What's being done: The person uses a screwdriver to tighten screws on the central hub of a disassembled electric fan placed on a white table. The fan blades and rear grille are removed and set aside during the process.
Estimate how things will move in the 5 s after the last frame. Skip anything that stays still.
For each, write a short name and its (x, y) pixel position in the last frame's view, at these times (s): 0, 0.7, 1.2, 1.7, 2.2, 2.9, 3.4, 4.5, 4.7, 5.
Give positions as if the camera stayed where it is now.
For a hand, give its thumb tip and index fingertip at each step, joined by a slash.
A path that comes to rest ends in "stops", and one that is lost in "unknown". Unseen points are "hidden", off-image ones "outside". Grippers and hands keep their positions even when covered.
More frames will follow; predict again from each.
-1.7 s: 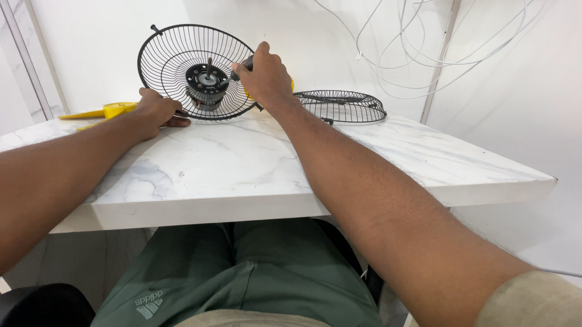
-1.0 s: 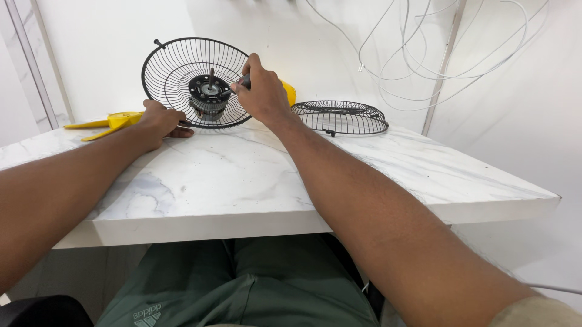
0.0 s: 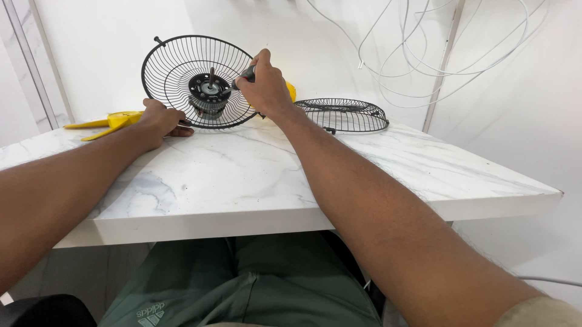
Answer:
black and red screwdriver: (242, 78) (240, 76) (238, 69) (233, 69) (233, 66) (226, 67) (228, 67) (223, 63) stops
left hand: (177, 111)/(166, 114) (180, 109)/(158, 108) (188, 114)/(168, 106) (170, 89)/(172, 93) (164, 75)/(179, 96) (170, 106)/(141, 69) (223, 122)/(215, 113) (234, 126)/(225, 127) stops
right hand: (233, 74)/(251, 61) (236, 74)/(254, 70) (234, 60)/(252, 59) (226, 66)/(242, 61) (230, 55)/(247, 57) (221, 60)/(237, 59) (221, 60)/(242, 55) (223, 49)/(244, 43) (216, 50)/(232, 44) (218, 59)/(232, 38)

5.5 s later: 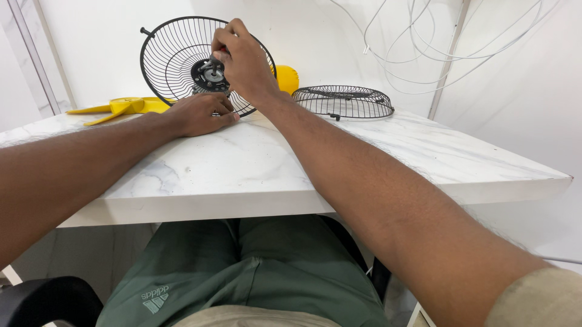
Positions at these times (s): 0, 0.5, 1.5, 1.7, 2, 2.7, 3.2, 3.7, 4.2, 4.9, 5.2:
black wire fan grille with motor: (206, 70) (206, 70) (219, 70) (223, 70) (228, 70) (220, 71) (220, 71) (218, 70) (214, 70) (240, 71) (240, 71)
black and red screwdriver: (218, 54) (221, 52) (224, 53) (228, 52) (231, 49) (228, 61) (211, 73) (201, 82) (203, 82) (202, 71) (191, 74)
left hand: (236, 119)/(228, 122) (236, 119)/(227, 121) (248, 121)/(248, 119) (253, 122)/(254, 117) (256, 121)/(256, 119) (205, 76)/(211, 86) (201, 56)/(222, 80) (203, 75)/(211, 83) (208, 79)/(214, 84) (201, 80)/(197, 76) (186, 76)/(187, 76)
right hand: (215, 52)/(216, 51) (205, 55)/(225, 48) (225, 55)/(231, 37) (221, 55)/(230, 35) (219, 38)/(240, 31) (224, 62)/(235, 55) (199, 75)/(210, 54) (247, 58)/(264, 37) (249, 90)/(253, 91) (276, 84)/(280, 83) (275, 85)/(282, 84)

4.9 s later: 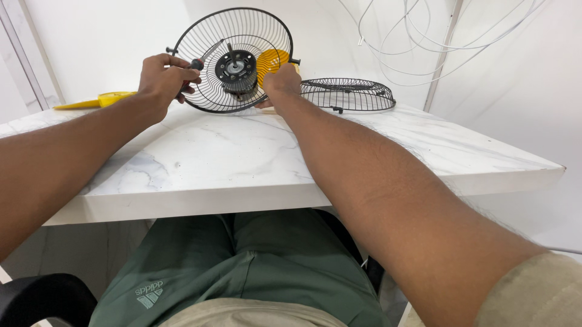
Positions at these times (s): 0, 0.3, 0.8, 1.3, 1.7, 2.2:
black and red screwdriver: (194, 64) (183, 67) (177, 53) (176, 57) (176, 56) (174, 49)
left hand: (193, 74)/(189, 70) (178, 70)/(179, 69) (178, 58)/(161, 52) (173, 47)/(153, 44) (170, 45)/(147, 41) (159, 37)/(136, 23)

